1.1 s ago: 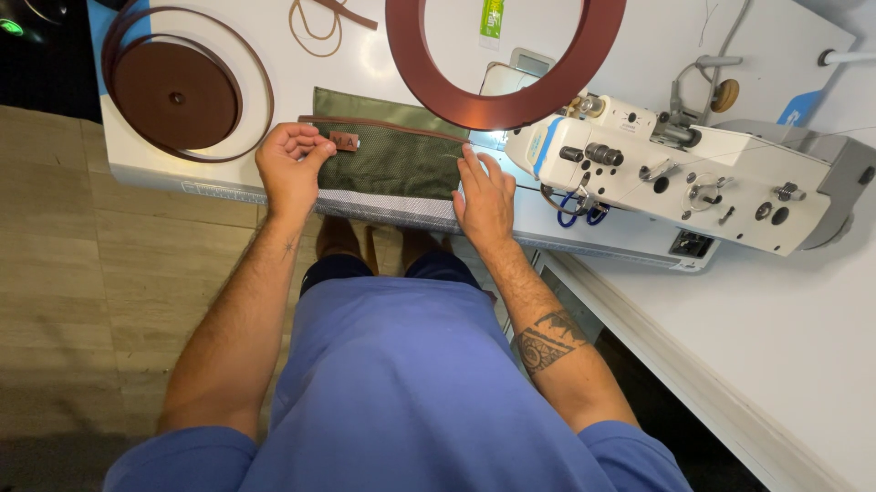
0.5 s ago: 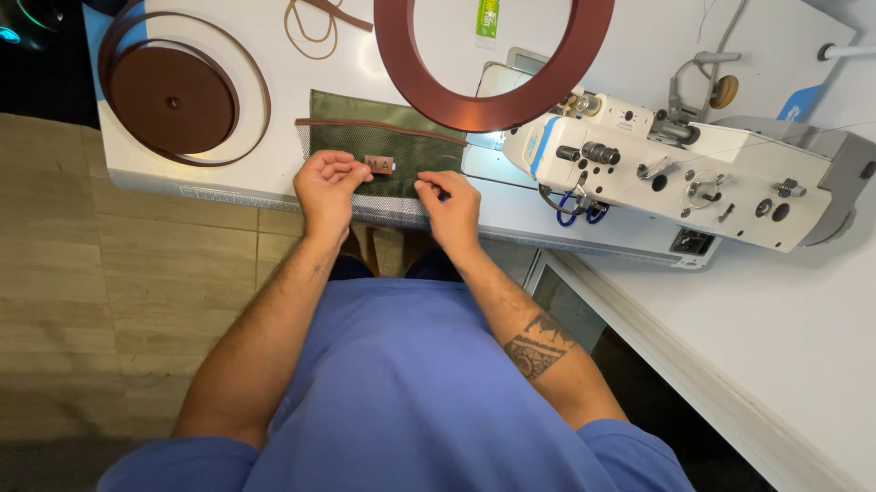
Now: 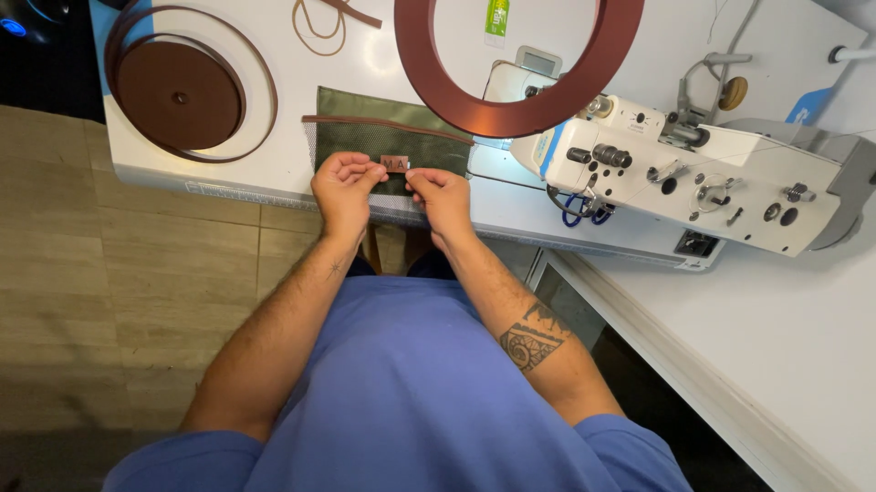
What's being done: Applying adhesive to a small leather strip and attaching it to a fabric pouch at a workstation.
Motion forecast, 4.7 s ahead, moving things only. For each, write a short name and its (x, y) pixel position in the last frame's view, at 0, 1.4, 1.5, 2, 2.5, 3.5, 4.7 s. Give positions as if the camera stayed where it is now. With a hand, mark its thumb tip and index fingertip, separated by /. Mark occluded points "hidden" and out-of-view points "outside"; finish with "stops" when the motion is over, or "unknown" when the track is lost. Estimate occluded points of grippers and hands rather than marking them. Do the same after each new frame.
left hand: (384, 168)/(367, 158) (383, 167)/(375, 140) (382, 168)/(376, 141) (382, 168)/(379, 154) (383, 161)/(385, 159) stops

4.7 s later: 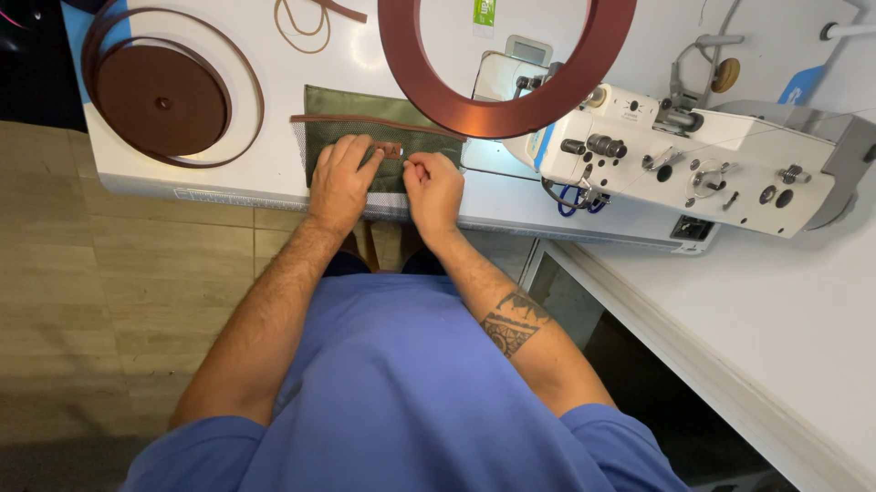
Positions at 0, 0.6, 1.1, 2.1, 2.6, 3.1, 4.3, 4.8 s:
left hand: (375, 159)/(380, 152) (374, 158)/(380, 152) (365, 154)/(371, 150) (377, 150)/(374, 143) (376, 145)/(378, 140) (363, 146)/(363, 138) unknown
right hand: (408, 164)/(409, 159) (397, 156)/(398, 151) (403, 159)/(403, 155) (395, 156)/(398, 142) (397, 156)/(398, 149) (423, 193)/(422, 189) unknown

